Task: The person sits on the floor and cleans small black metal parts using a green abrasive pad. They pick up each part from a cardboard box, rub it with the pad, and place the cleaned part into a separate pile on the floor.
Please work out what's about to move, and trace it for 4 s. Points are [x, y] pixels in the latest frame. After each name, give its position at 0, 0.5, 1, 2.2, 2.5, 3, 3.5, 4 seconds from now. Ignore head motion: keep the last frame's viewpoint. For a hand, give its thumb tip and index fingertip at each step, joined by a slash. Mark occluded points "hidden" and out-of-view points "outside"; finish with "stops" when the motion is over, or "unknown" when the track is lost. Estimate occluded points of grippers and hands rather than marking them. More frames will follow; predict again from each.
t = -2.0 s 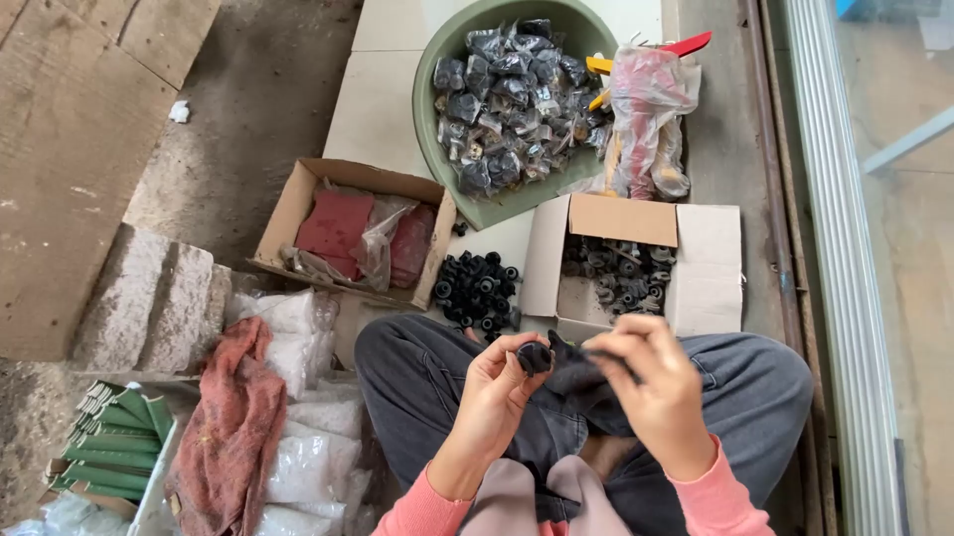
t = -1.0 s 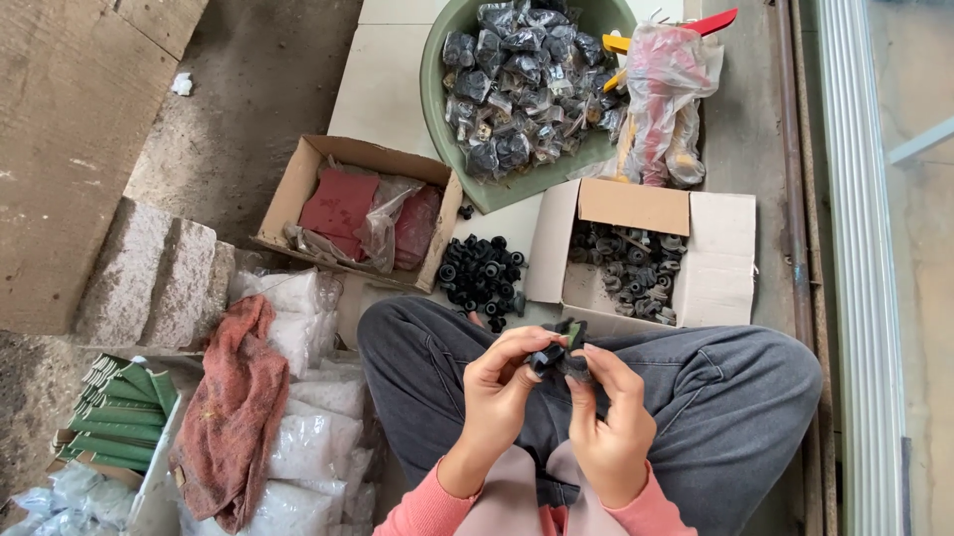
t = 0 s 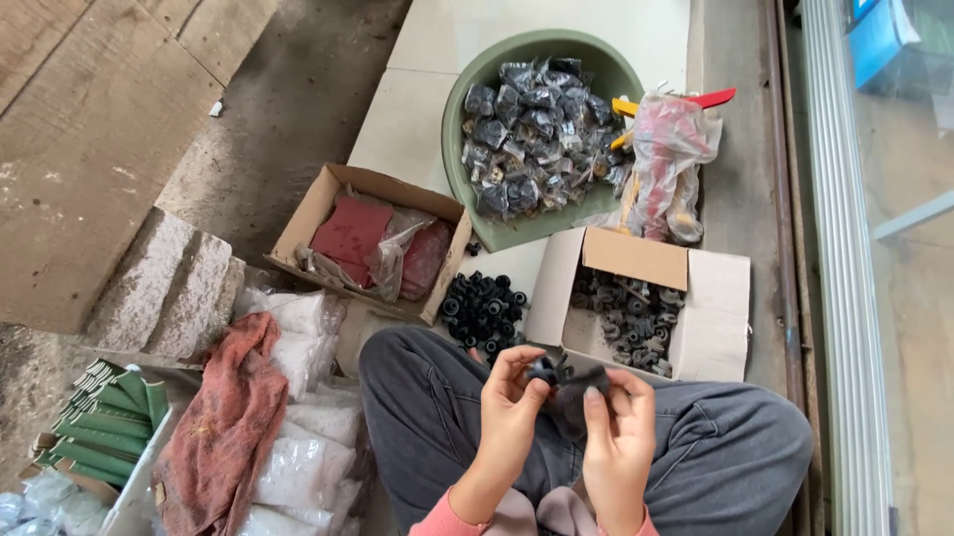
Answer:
dark gray and green cleaning cloth: [577, 390] [566, 377] [581, 422] [582, 532] [586, 482] [597, 422] [570, 425] [561, 422]
small black round part: [544, 369] [544, 379] [557, 412] outside [556, 503] [557, 421] [546, 418] hidden
left hand: [547, 373]/[544, 355] [553, 385]/[551, 365] [571, 416]/[557, 393] outside [569, 520]/[565, 472] [551, 433]/[539, 383] [545, 425]/[540, 400] [542, 437]/[556, 441]
right hand: [597, 395]/[607, 377] [579, 400]/[593, 382] [595, 431]/[609, 412] [594, 530]/[603, 488] [598, 487]/[623, 492] [612, 424]/[641, 428] [574, 439]/[588, 421] [576, 433]/[581, 414]

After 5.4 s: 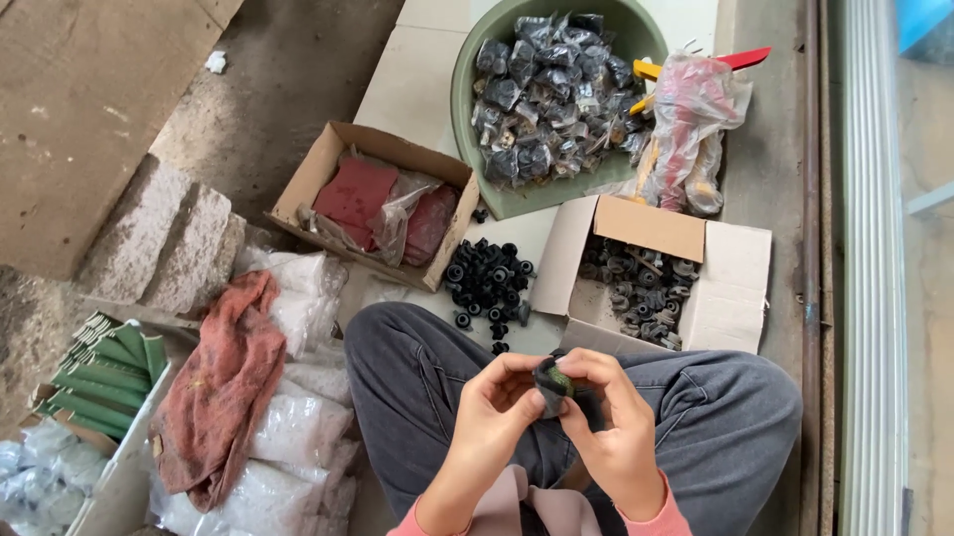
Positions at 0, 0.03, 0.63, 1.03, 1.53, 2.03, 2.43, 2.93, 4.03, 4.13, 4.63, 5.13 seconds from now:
dark gray and green cleaning cloth: [555, 387] [555, 385] [561, 373] [604, 364] [585, 360] [568, 379] [552, 348] [515, 331] [595, 355] [595, 353] [585, 358] [588, 368]
small black round part: hidden hidden [545, 376] [543, 338] [551, 361] [549, 375] [523, 333] hidden hidden hidden hidden hidden
small black round part: hidden hidden hidden hidden hidden hidden hidden hidden hidden hidden [618, 273] [594, 296]
left hand: [544, 385]/[547, 365] [547, 388]/[547, 363] [540, 368]/[549, 361] [534, 345]/[535, 320] [545, 376]/[551, 338] [550, 380]/[550, 359] [517, 338]/[516, 322] [470, 292]/[462, 284] [637, 298]/[608, 287] [629, 299]/[609, 287] [621, 282]/[619, 269] [601, 304]/[595, 289]
right hand: [563, 393]/[565, 368] [564, 390]/[563, 368] [562, 386]/[563, 350] [669, 365]/[652, 339] [585, 391]/[590, 354] [578, 380]/[579, 376] [563, 335]/[563, 320] [520, 302]/[519, 289] [614, 346]/[614, 332] [614, 345]/[613, 332] [607, 360]/[619, 332] [602, 381]/[628, 335]

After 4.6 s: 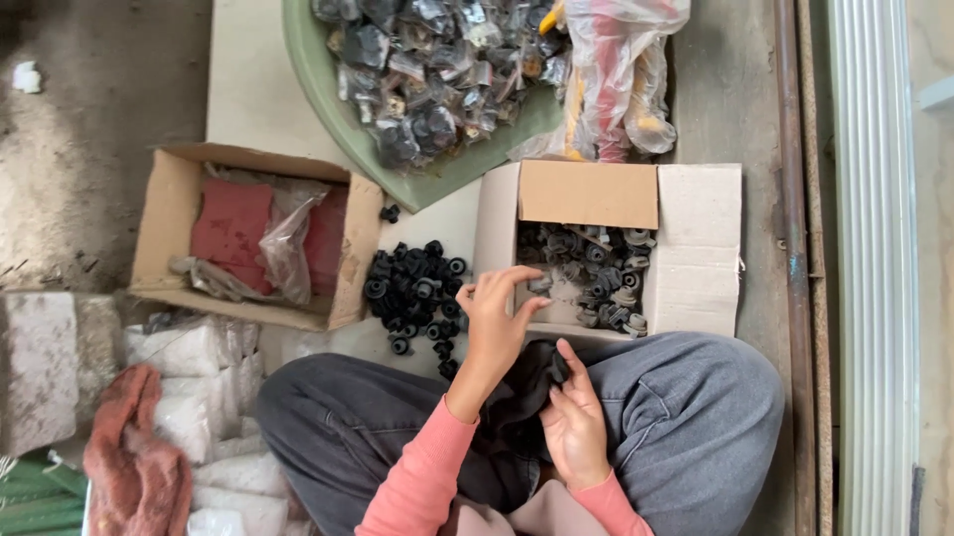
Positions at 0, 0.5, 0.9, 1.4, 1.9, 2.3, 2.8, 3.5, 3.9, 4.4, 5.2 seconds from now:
dark gray and green cleaning cloth: [525, 387] [526, 408] [517, 421] [502, 439] [492, 462] [503, 451] [509, 472] [511, 479] [483, 485] [475, 492] [483, 499]
small black round part: [540, 284] [511, 331] [464, 422] [498, 416] [499, 427] [491, 428] [500, 430] hidden hidden hidden hidden
left hand: [546, 296]/[540, 279] [520, 342]/[512, 320] [474, 435]/[463, 418] [469, 484]/[450, 460] [438, 450]/[468, 438] [476, 456]/[466, 428] [459, 496]/[459, 502] [486, 507]/[479, 469] [453, 482]/[451, 491] [445, 503]/[442, 504] [453, 516]/[448, 520]
right hand: [549, 386]/[562, 341] [543, 423]/[567, 357] [527, 420]/[509, 394] [503, 437]/[496, 408] [508, 432]/[501, 431] [500, 440]/[496, 419] [506, 461]/[507, 418] [522, 451]/[517, 434] [490, 492]/[485, 446] [484, 498]/[476, 456] [496, 485]/[480, 467]

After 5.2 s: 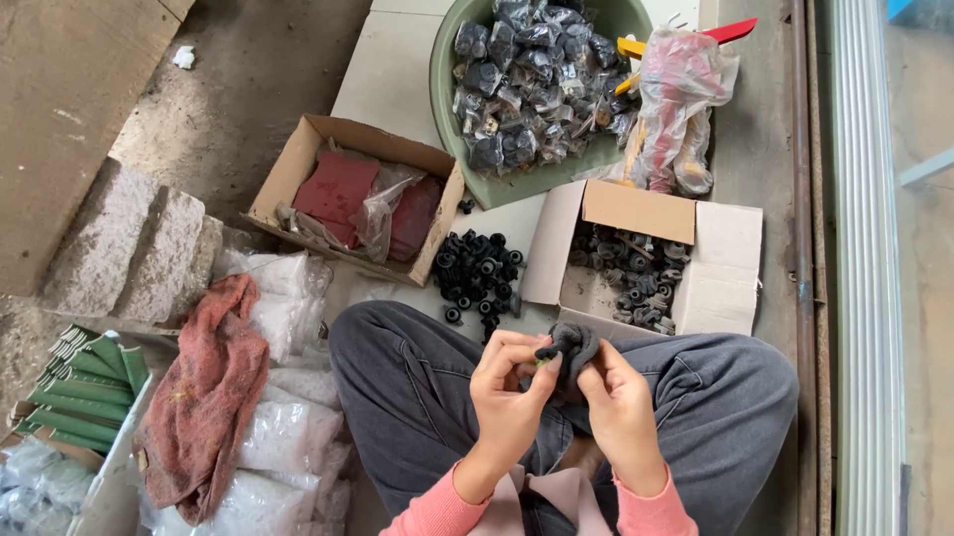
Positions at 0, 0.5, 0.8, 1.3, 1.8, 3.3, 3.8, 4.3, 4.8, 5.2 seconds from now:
dark gray and green cleaning cloth: [571, 359] [575, 366] [576, 360] [584, 356] [572, 369] [579, 383] [578, 375] [582, 370] [586, 384] [582, 386]
small black round part: hidden [564, 356] [548, 357] [527, 337] [534, 356] [550, 369] [536, 343] [549, 360] [554, 371] [546, 358]
left hand: [553, 356]/[550, 358] [534, 351]/[550, 326] [564, 373]/[556, 333] [519, 350]/[519, 319] [544, 370]/[526, 337] [552, 379]/[553, 357] [535, 354]/[532, 328] [559, 373]/[540, 353] [565, 390]/[549, 373] [555, 374]/[544, 355]
right hand: [577, 359]/[562, 350] [591, 354]/[575, 334] [579, 364]/[568, 339] [615, 354]/[599, 324] [578, 355]/[574, 346] [569, 375]/[567, 371] [589, 367]/[587, 368] [578, 365]/[578, 362] stops

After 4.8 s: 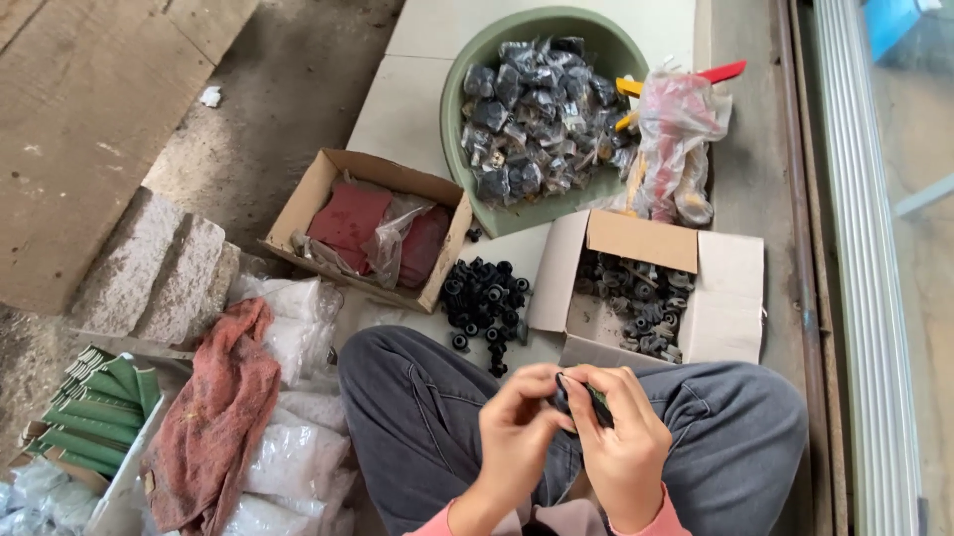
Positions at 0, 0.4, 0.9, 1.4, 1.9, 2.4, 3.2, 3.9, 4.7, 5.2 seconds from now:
dark gray and green cleaning cloth: [592, 404] [588, 405] [596, 385] [593, 387] [581, 397] [581, 388] [578, 389] [568, 403] [567, 396] [562, 397]
small black round part: [560, 393] [553, 380] [561, 369] [564, 383] [543, 367] [542, 374] [536, 378] [546, 394] [543, 388] [534, 382]
left hand: [572, 413]/[556, 395] [562, 396]/[551, 376] [571, 380]/[557, 360] [577, 395]/[564, 376] [535, 374]/[541, 349] [537, 384]/[542, 358] [524, 389]/[540, 353] [538, 393]/[558, 372] [530, 384]/[550, 372] [527, 386]/[539, 365]
right hand: [573, 383]/[575, 380] [578, 379]/[578, 382] [591, 357]/[592, 357] [581, 366]/[580, 361] [609, 376]/[602, 382] [565, 395]/[562, 385] [560, 409]/[562, 403] [565, 414]/[562, 410] [575, 396]/[564, 396] [564, 409]/[561, 399]

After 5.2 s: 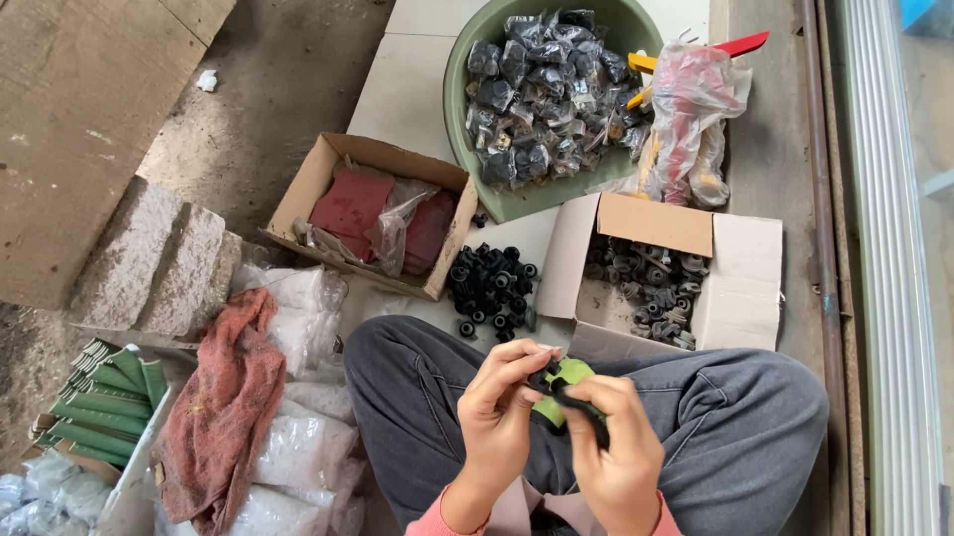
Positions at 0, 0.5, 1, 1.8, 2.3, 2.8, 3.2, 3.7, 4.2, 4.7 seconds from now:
dark gray and green cleaning cloth: [572, 390] [588, 374] [580, 372] [576, 387] [575, 388] [584, 381] [566, 385] [573, 388] [582, 382] [579, 382]
small black round part: [543, 375] [545, 377] [544, 374] [534, 368] [536, 372] [531, 361] [532, 363] [540, 368] [524, 351] [527, 358]
left hand: [536, 379]/[548, 357] [540, 382]/[550, 356] [532, 367]/[550, 349] [547, 379]/[535, 355] [532, 378]/[537, 363] [523, 365]/[530, 354] [529, 369]/[529, 360] [540, 378]/[536, 366] [514, 352]/[525, 338] [514, 363]/[524, 347]
right hand: [574, 402]/[571, 392] [572, 391]/[563, 384] [564, 390]/[552, 378] [566, 386]/[568, 380] [562, 373]/[563, 368] [577, 369]/[578, 363] [558, 368]/[559, 363] [567, 371]/[565, 365] [586, 370]/[584, 360] [612, 379]/[608, 354]

